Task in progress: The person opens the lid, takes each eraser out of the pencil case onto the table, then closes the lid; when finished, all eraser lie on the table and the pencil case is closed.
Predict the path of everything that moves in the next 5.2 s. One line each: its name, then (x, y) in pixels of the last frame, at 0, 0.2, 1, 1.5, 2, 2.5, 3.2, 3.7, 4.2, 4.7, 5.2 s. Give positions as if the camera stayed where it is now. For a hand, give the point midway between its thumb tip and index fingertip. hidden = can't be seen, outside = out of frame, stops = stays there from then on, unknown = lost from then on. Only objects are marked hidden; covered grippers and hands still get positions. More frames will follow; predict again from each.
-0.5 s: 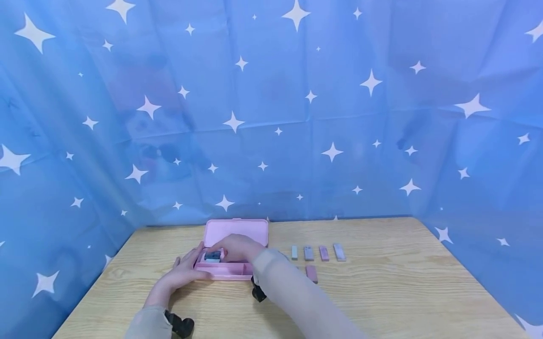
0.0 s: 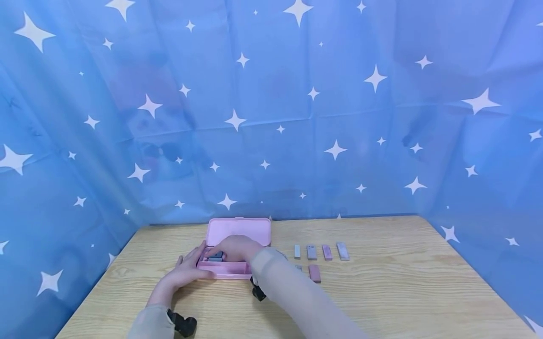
light blue eraser: (216, 259) (215, 259) (219, 258) (230, 251) (247, 253) (261, 254) (279, 261) (302, 262) (319, 264) (326, 264) (331, 267)
right hand: (221, 258) (221, 259) (226, 259) (238, 252) (254, 254) (267, 256) (285, 264) (308, 265) (325, 268) (332, 266) (338, 270)

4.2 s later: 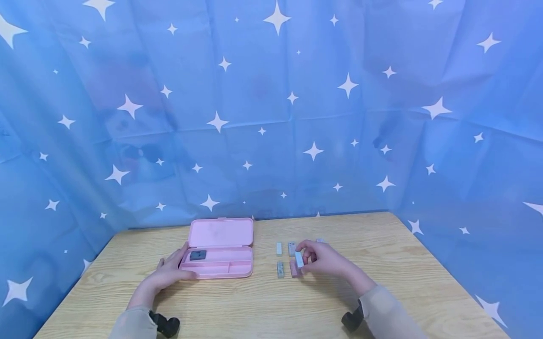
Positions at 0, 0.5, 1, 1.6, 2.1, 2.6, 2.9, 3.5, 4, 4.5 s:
light blue eraser: (300, 259) (305, 258) (311, 261) (312, 266) stops
right hand: (305, 262) (311, 260) (317, 264) (317, 268) (317, 269) (317, 270) (317, 268) (288, 255) (250, 245) (222, 249)

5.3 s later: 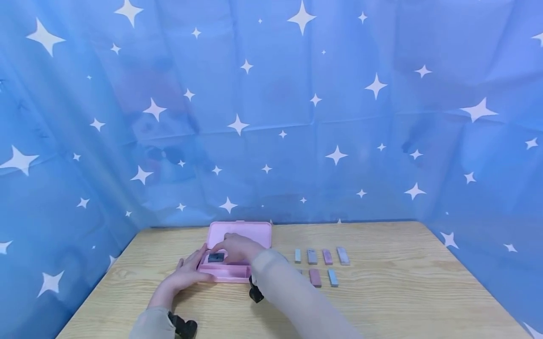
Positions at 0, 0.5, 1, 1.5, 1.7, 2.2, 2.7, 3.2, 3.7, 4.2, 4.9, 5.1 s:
dark gray eraser: (216, 258) (216, 258) (219, 258) (221, 259) (223, 259) (230, 248) (244, 249) (251, 252) (253, 253) (265, 253) (298, 260) (310, 262)
right hand: (224, 259) (221, 259) (223, 260) (227, 261) (230, 261) (237, 251) (250, 251) (257, 254) (260, 255) (271, 255) (303, 261) (316, 263)

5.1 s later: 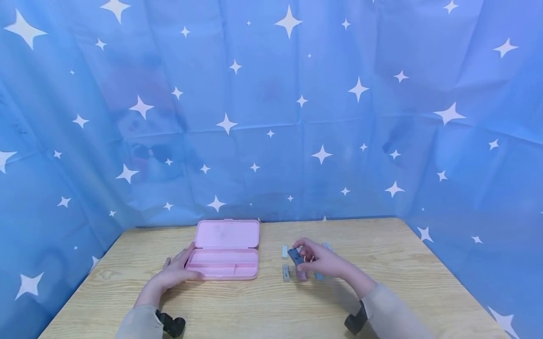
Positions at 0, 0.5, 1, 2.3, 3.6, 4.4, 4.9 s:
dark gray eraser: (296, 257) (325, 264) (332, 268) (335, 271) stops
right hand: (302, 258) (330, 265) (337, 269) (340, 273) (275, 216) (264, 225) (262, 219)

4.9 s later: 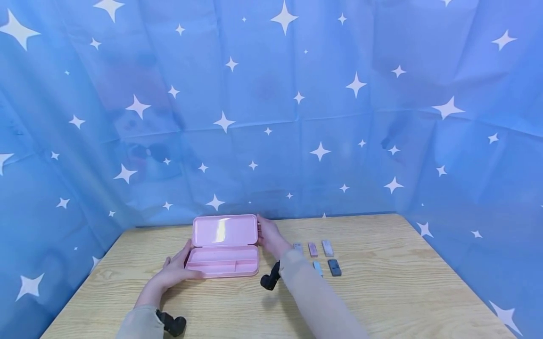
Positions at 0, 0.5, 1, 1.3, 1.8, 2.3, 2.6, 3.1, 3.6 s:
pink pencil case: (224, 248) (222, 254) (222, 259) (221, 260) (222, 260) (223, 260) (222, 260) (227, 258) hidden
left hand: (203, 257) (202, 256) (197, 245) (205, 252) (208, 259) (208, 260) (208, 261) (213, 258) unknown
right hand: (262, 217) (255, 228) (252, 250) (250, 257) (250, 258) (250, 259) (250, 260) (255, 257) unknown

